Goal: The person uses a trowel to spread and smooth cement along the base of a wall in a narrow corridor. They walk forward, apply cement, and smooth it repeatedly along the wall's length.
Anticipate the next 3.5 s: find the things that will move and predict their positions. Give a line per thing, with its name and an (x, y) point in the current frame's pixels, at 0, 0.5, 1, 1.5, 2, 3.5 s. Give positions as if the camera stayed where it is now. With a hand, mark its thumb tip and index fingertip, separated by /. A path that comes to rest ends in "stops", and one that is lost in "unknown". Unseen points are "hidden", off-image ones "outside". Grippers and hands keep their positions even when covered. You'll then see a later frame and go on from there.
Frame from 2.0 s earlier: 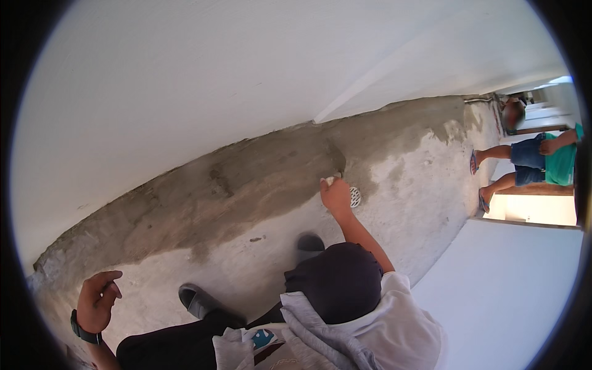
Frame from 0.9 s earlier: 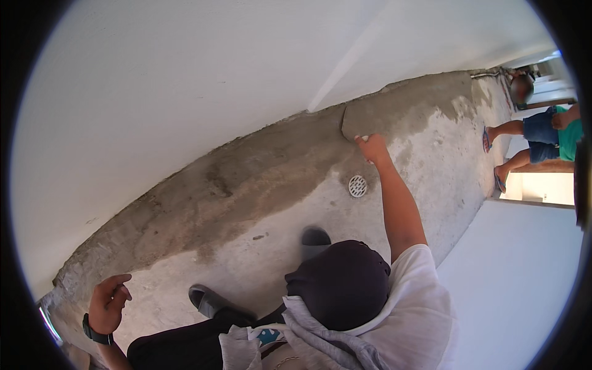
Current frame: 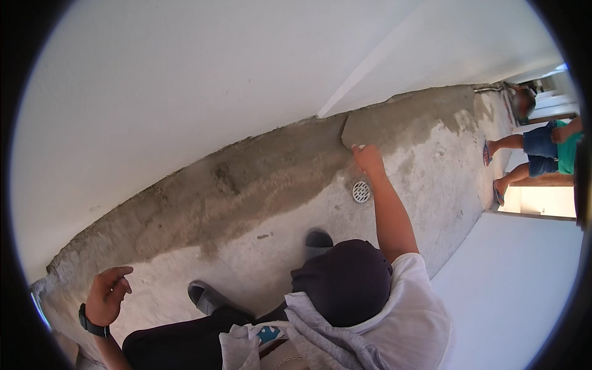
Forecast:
metal trowel with pale handle: (354, 137) (302, 156) (313, 150) (333, 172) (293, 191) (232, 191)
left hand: (124, 283)/(128, 274) (123, 284)/(128, 274) (142, 243)/(146, 239) (118, 236)/(124, 218) (99, 288)/(98, 267) (88, 276)/(89, 267)
right hand: (351, 147)/(359, 157) (303, 168)/(318, 173) (309, 164)/(323, 171) (320, 190)/(333, 193) (275, 208)/(288, 212) (235, 206)/(253, 208)

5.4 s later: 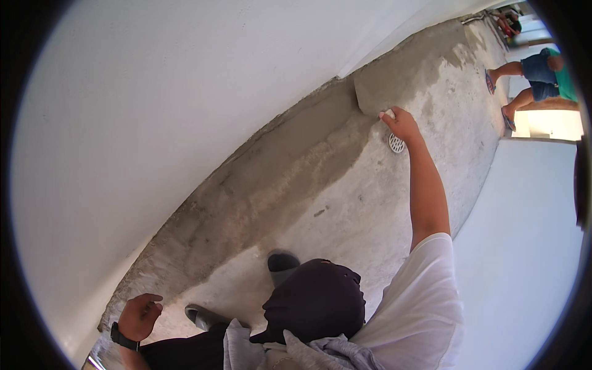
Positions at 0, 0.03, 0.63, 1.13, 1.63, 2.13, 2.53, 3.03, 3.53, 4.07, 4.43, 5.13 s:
metal trowel with pale handle: (372, 102) (371, 102) (333, 118) (307, 140) (361, 101) (327, 122) (300, 140) (267, 174) (256, 178) (362, 130) (378, 117) (313, 169)
left hand: (158, 308)/(158, 301) (159, 309)/(158, 302) (153, 319)/(152, 310) (149, 324)/(149, 316) (149, 328)/(150, 319) (150, 336)/(150, 326) (152, 343)/(152, 334) (153, 345)/(153, 336) (153, 345)/(154, 337) (152, 333)/(153, 326) (152, 330)/(151, 322) (150, 343)/(149, 335)
right hand: (381, 112)/(390, 115) (379, 113)/(389, 115) (338, 130)/(353, 133) (320, 152)/(335, 151) (358, 119)/(370, 121) (324, 141)/(336, 141) (300, 163)/(313, 161) (275, 194)/(284, 183) (269, 200)/(274, 187) (365, 139)/(379, 140) (377, 133)/(388, 136) (304, 196)/(316, 192)

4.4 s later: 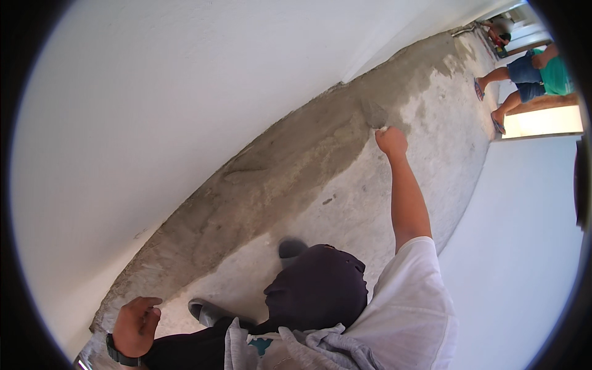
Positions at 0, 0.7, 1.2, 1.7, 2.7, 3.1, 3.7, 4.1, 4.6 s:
metal trowel with pale handle: (376, 118) (321, 162) (250, 200) (321, 150) (323, 131) (280, 166) (242, 201) (236, 206) (359, 108)
left hand: (157, 313)/(157, 305) (153, 327)/(153, 318) (153, 328)/(154, 319) (156, 310)/(157, 303) (154, 306)/(155, 300) (150, 316)/(152, 310) (152, 307)/(155, 304) (155, 306)/(158, 305) (152, 299)/(153, 295)
right hand: (377, 132)/(386, 136) (313, 186)/(324, 183) (259, 218)/(270, 207) (321, 166)/(334, 158) (331, 142)/(344, 146) (285, 180)/(297, 181) (255, 219)/(256, 206) (251, 218)/(255, 209) (365, 126)/(375, 124)

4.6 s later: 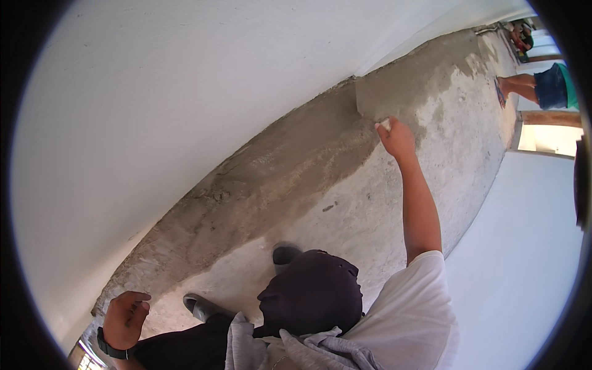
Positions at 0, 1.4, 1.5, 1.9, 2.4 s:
metal trowel with pale handle: (372, 106) (238, 189) (229, 193) (228, 212) (360, 152)
left hand: (145, 306)/(146, 301) (133, 345)/(134, 340) (131, 339)/(131, 334) (128, 313)/(125, 303) (147, 295)/(144, 291)
right hand: (376, 127)/(388, 125) (253, 201)/(265, 200) (242, 209)/(255, 206) (239, 236)/(247, 228) (342, 171)/(353, 176)

